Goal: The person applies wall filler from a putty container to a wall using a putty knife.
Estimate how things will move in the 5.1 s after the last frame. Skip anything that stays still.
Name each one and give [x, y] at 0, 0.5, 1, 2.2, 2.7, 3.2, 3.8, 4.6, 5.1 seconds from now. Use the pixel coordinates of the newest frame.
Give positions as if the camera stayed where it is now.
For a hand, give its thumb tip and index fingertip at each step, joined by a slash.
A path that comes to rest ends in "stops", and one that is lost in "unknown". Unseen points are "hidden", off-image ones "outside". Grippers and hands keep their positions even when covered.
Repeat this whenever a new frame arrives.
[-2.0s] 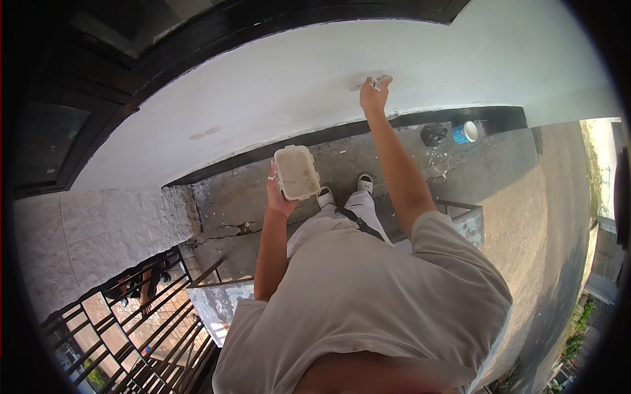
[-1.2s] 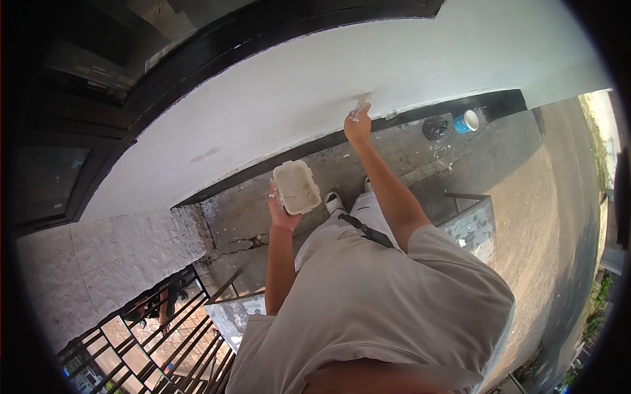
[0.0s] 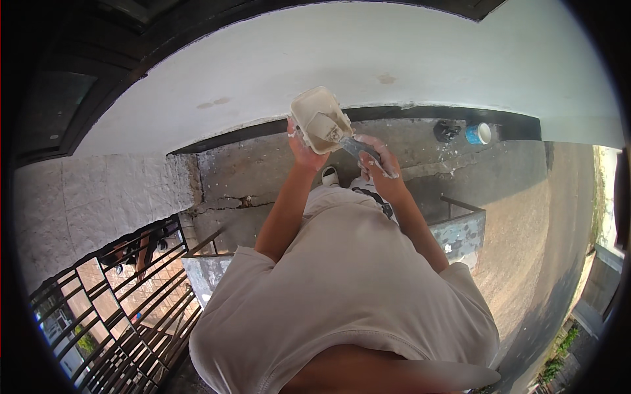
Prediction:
white rectangular putty container: [320, 119] [330, 109] [336, 118] [355, 123] [359, 130] [378, 127] [423, 127] [464, 133] [490, 113]
putty knife with grey-blue handle: [347, 144] [375, 139] [350, 156] [390, 138] [379, 144] [415, 151] [448, 157] [495, 159] [518, 131]
left hand: [286, 116]/[317, 99] [302, 107]/[321, 94] [310, 117]/[331, 102] [325, 113]/[355, 104] [331, 117]/[359, 109] [354, 112]/[381, 107] [401, 116]/[421, 110] [460, 119]/[464, 117] [484, 97]/[490, 102]
right hand: [363, 160]/[358, 142] [389, 171]/[389, 141] [362, 175]/[362, 153] [384, 152]/[388, 136] [382, 157]/[385, 141] [408, 157]/[414, 144] [450, 166]/[453, 146] [495, 161]/[494, 157] [517, 134]/[517, 133]

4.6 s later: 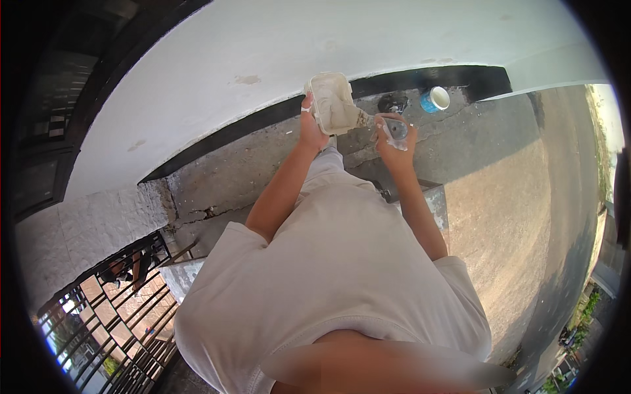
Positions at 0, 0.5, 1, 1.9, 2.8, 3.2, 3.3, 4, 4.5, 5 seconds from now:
white rectangular putty container: [332, 102] [376, 67] [379, 66] [383, 97] [329, 90] [319, 86] [319, 90] [307, 92] [305, 92] [310, 88]
putty knife with grey-blue handle: [375, 121] [407, 74] [420, 77] [441, 106] [383, 113] [382, 58] [391, 31] outside outside outside
left hand: [310, 91]/[333, 84] [353, 51]/[379, 54] [353, 54]/[378, 50] [356, 93]/[374, 77] [296, 85]/[326, 68] [284, 81]/[318, 66] [284, 84]/[319, 69] [276, 87]/[303, 73] [272, 87]/[298, 73] [280, 83]/[304, 71]
right hand: [373, 123]/[374, 119] [405, 78]/[409, 76] [418, 79]/[420, 75] [443, 110]/[446, 101] [379, 120]/[379, 105] [417, 67]/[406, 51] [425, 52]/[414, 32] unknown

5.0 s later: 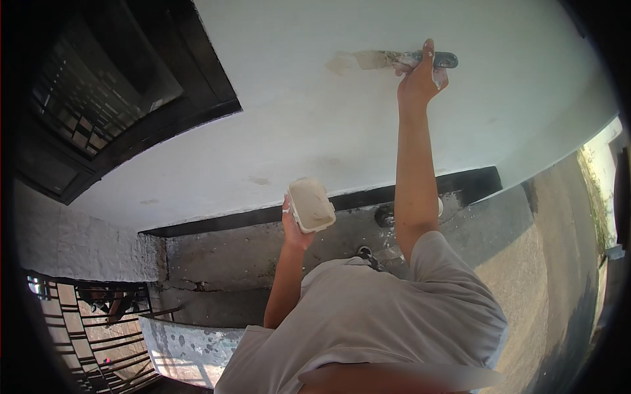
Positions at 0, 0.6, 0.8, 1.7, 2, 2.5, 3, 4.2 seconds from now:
putty knife with grey-blue handle: [396, 60] [398, 82] [376, 124] [366, 72] [386, 81] [385, 89] [384, 87] [379, 188]
right hand: [428, 44]/[421, 52] [434, 78]/[416, 79] [410, 114]/[391, 116] [389, 81]/[384, 70] [405, 85]/[404, 78] [406, 98]/[399, 87] [401, 97]/[395, 88] [396, 192]/[388, 185]

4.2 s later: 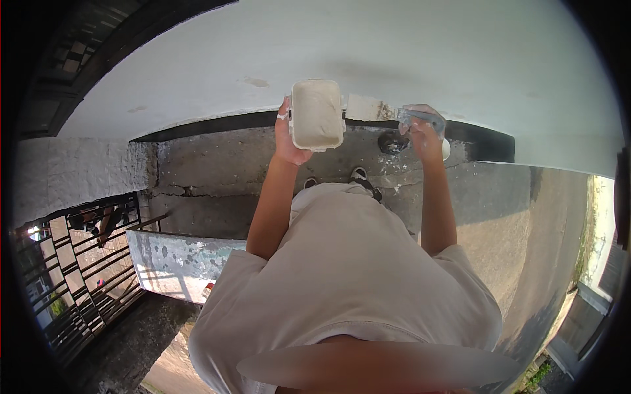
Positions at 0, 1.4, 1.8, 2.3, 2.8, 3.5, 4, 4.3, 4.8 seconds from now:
white rectangular putty container: [317, 114] [325, 111] [328, 112] [329, 103] [332, 118] [310, 131] stops
putty knife with grey-blue handle: [393, 112] [385, 96] [383, 107] [392, 114] [421, 49] [389, 26] [393, 25] [385, 1] [377, 3]
left hand: [284, 97]/[320, 90] [303, 86]/[329, 87] [312, 86]/[332, 91] [303, 85]/[329, 82] [304, 102]/[332, 96] [282, 120]/[305, 110] stops
right hand: [413, 123]/[405, 113] [408, 103]/[406, 90] [402, 109]/[400, 103] [412, 110]/[409, 106] [421, 81]/[420, 59] [395, 56]/[394, 29] [391, 58]/[394, 28] [382, 40]/[385, 7] [379, 40]/[379, 5]

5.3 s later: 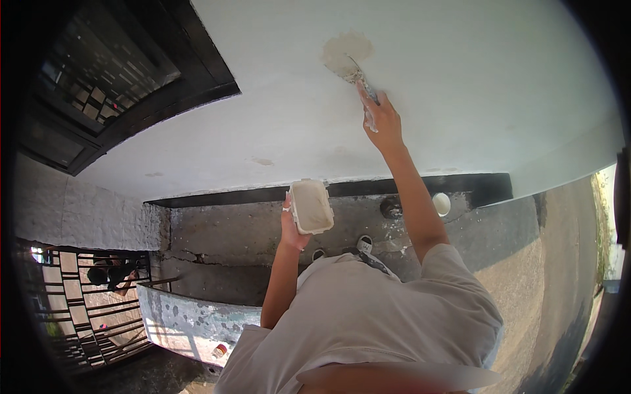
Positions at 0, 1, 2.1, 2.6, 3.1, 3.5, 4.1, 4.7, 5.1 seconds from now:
white rectangular putty container: [312, 206] hidden [315, 202] [307, 207] [294, 215] [292, 221] [295, 218] stops
putty knife with grey-blue handle: [359, 79] [374, 75] [413, 59] [395, 80] [375, 79] [345, 66] [363, 77] [362, 80] [341, 60]
right hand: [371, 112]/[357, 83] [389, 88]/[393, 76] [422, 70]/[434, 66] [401, 91]/[411, 96] [383, 92]/[393, 94] [350, 86]/[355, 92] [368, 95]/[366, 101] [364, 103]/[363, 118] [350, 68]/[337, 76]

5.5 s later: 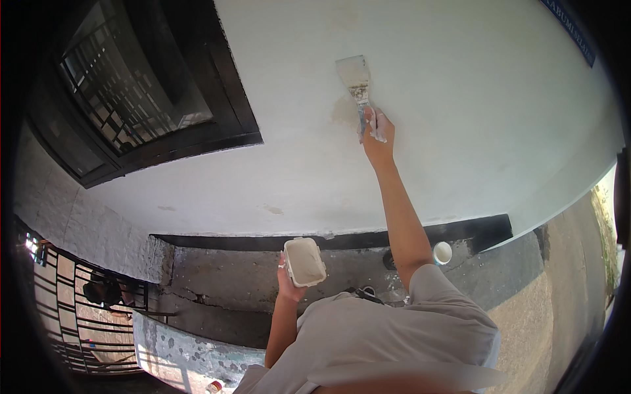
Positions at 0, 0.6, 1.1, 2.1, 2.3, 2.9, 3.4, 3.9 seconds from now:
white rectangular putty container: [305, 261] [304, 262] [303, 260] [304, 263] [301, 266] [296, 273] [297, 275] [276, 273]
putty knife with grey-blue handle: [361, 98] [360, 98] [364, 101] [368, 94] [366, 124] [373, 100] [371, 85] [318, 173]
left hand: [281, 253]/[301, 244] [280, 254]/[301, 244] [279, 253]/[302, 244] [280, 255]/[302, 245] [277, 259]/[297, 248] [273, 265]/[294, 255] [274, 264]/[296, 257] [251, 270]/[271, 255]
right hand: [366, 110]/[360, 119] [366, 111]/[364, 130] [369, 112]/[368, 128] [373, 101]/[369, 124] [370, 134]/[364, 157] [376, 115]/[370, 133] [377, 96]/[372, 115] [327, 185]/[324, 194]

